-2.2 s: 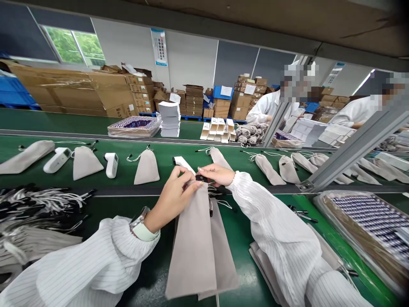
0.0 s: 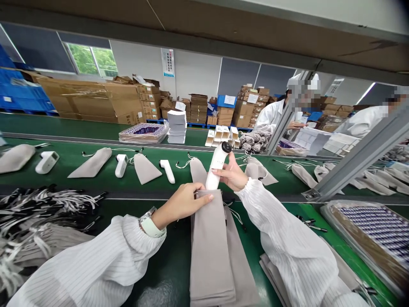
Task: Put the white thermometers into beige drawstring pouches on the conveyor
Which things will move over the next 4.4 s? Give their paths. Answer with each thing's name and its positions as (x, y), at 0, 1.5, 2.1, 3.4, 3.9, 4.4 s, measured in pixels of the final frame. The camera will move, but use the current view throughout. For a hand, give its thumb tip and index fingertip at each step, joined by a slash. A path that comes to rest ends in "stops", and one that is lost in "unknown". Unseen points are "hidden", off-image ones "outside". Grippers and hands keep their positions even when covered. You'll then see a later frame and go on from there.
beige drawstring pouch: (211, 247) (248, 172) (294, 172) stops
white thermometer: (167, 171) (167, 171) (204, 167) hidden hidden hidden
beige drawstring pouch: hidden (218, 255) (218, 255) (195, 242) (204, 214) (250, 168)
left hand: (212, 195)/(205, 200) (205, 211)/(207, 206) (204, 214)/(203, 214) (203, 177)/(200, 185) (204, 180)/(196, 206) (215, 209)/(217, 196)
right hand: (214, 170)/(221, 149) (244, 166)/(253, 156) (207, 171)/(208, 163) (201, 167)/(205, 193) (223, 151)/(218, 160) (242, 160)/(246, 152)

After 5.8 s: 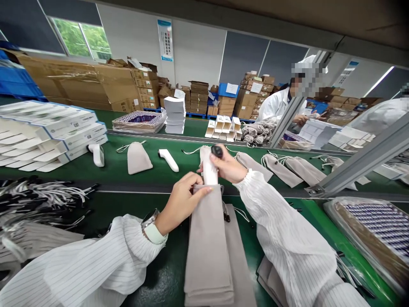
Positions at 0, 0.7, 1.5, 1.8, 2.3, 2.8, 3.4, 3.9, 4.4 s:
beige drawstring pouch: (208, 241) (221, 221) (243, 163) (297, 176) stops
white thermometer: (169, 159) (169, 159) (169, 159) (169, 159) (211, 161) (212, 151) (208, 160) hidden hidden
beige drawstring pouch: hidden (220, 240) (220, 240) (220, 240) (216, 239) (218, 233) (210, 222) (173, 234) (210, 213)
left hand: (209, 186)/(200, 191) (208, 181)/(201, 199) (196, 212)/(197, 204) (195, 207)/(197, 198) (204, 195)/(198, 203) (208, 187)/(204, 194) (204, 177)/(203, 181) (195, 173)/(195, 178) (196, 175)/(197, 188)
right hand: (208, 157)/(209, 153) (228, 147)/(223, 160) (244, 164)/(250, 159) (211, 170)/(213, 159) (212, 168)/(214, 164) (206, 160)/(205, 143) (202, 163)/(199, 159) unknown

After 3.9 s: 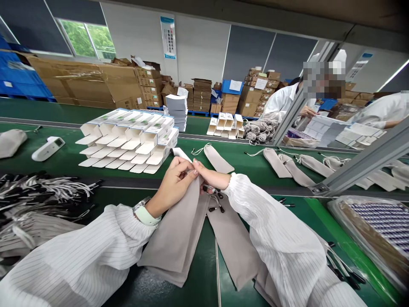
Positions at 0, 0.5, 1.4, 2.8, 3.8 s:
beige drawstring pouch: (176, 226) (212, 207) (266, 167) stops
white thermometer: (181, 155) (181, 155) (181, 155) (228, 150) hidden
beige drawstring pouch: (190, 247) (190, 247) (190, 247) (219, 229) (225, 209)
left hand: (197, 169)/(197, 174) (198, 170)/(199, 183) (204, 200)/(205, 198) (216, 188)/(210, 193) (209, 177)/(199, 200)

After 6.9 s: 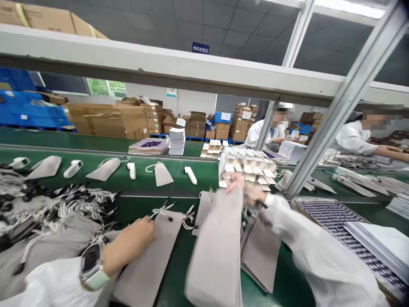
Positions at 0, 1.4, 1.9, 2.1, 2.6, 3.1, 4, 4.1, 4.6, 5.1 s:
white thermometer: (190, 175) (207, 169) (214, 162) (211, 165) hidden hidden hidden hidden hidden hidden
beige drawstring pouch: hidden (206, 213) (204, 212) (204, 207) (191, 196) (195, 182) (242, 171) (237, 175) (243, 164) (243, 164)
white thermometer: (132, 171) (132, 171) (132, 171) (132, 171) (132, 171) (132, 171) (132, 171) (132, 171) (195, 164) (201, 152)
stack of beige pouches: (217, 247) (198, 213) stops
right hand: (233, 188)/(233, 189) (209, 177)/(210, 171) (209, 162)/(214, 152) (206, 163)/(213, 153) (197, 170)/(197, 177) (218, 158)/(217, 165) (245, 172)/(253, 170) (242, 176)/(249, 172) (204, 179)/(203, 171) (209, 161)/(208, 156)

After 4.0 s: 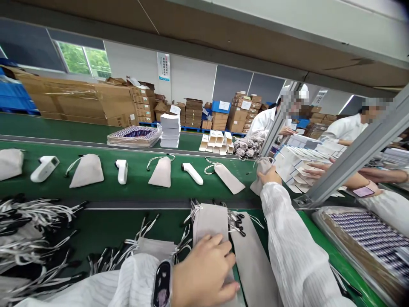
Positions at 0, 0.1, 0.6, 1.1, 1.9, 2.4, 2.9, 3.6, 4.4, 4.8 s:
beige drawstring pouch: (261, 175) (253, 180) (299, 180) (299, 180) (299, 180) (299, 180) (299, 180) hidden hidden hidden
white thermometer: (192, 173) (192, 173) (201, 171) (219, 156) (227, 167) hidden hidden hidden hidden hidden
beige drawstring pouch: (212, 230) (212, 230) (212, 230) (212, 230) (214, 249) (209, 235) (219, 229) (253, 207) (290, 182) (290, 182)
white thermometer: (121, 171) (121, 171) (121, 171) (121, 171) (121, 171) (121, 171) (121, 171) (121, 171) (212, 171) (211, 171)
beige drawstring pouch: hidden hidden hidden hidden hidden hidden (206, 255) (206, 255) (206, 253) (215, 248)
left hand: (239, 280)/(231, 264) (229, 248)/(228, 240) (205, 215)/(209, 213) (207, 214)/(203, 220) (208, 191)/(204, 199) (201, 184)/(196, 190) (193, 176)/(195, 199) (197, 219)/(195, 222) (200, 223)/(185, 225) (206, 207)/(195, 209)
right hand: (258, 173)/(268, 170) (253, 177)/(262, 172) (206, 181)/(204, 171) (217, 162)/(214, 153) (220, 152)/(215, 156) (208, 162)/(204, 180) (204, 202)/(195, 195) (225, 175)/(231, 166) (211, 162)/(212, 146) (212, 157)/(216, 150)

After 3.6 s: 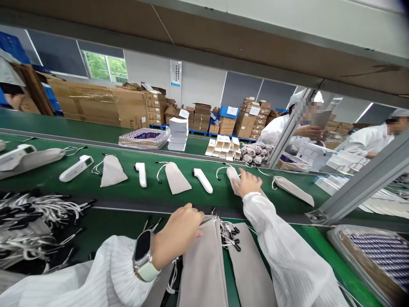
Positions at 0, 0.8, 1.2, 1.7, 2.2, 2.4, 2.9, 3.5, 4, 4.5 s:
beige drawstring pouch: (265, 223) (305, 199) stops
white thermometer: (203, 180) (218, 178) (216, 179) hidden hidden hidden hidden hidden hidden hidden
beige drawstring pouch: (203, 264) (209, 274) (219, 271) (191, 248) (227, 271) (228, 196) (269, 198) stops
white thermometer: (141, 174) (141, 174) (141, 174) (141, 174) (141, 174) (141, 174) (141, 174) (218, 159) (198, 180) hidden
beige drawstring pouch: hidden hidden hidden (209, 273) (209, 273) (209, 273) (209, 273) (211, 266) (193, 249) (173, 268)
left hand: (201, 229)/(198, 232) (203, 234)/(188, 235) (210, 217)/(199, 219) (199, 192)/(192, 202) (196, 187)/(198, 206) (207, 200)/(205, 205) (200, 221)/(201, 225) (210, 208)/(202, 213) (198, 186)/(198, 192) (198, 189)/(197, 195)
right hand: (231, 182)/(237, 173) (217, 170)/(219, 153) (219, 164)/(223, 157) (207, 174)/(208, 185) (201, 208)/(190, 205) (230, 170)/(231, 170) (223, 185)/(225, 176) (212, 166)/(219, 153) (199, 180)/(200, 183) (198, 183)/(194, 203)

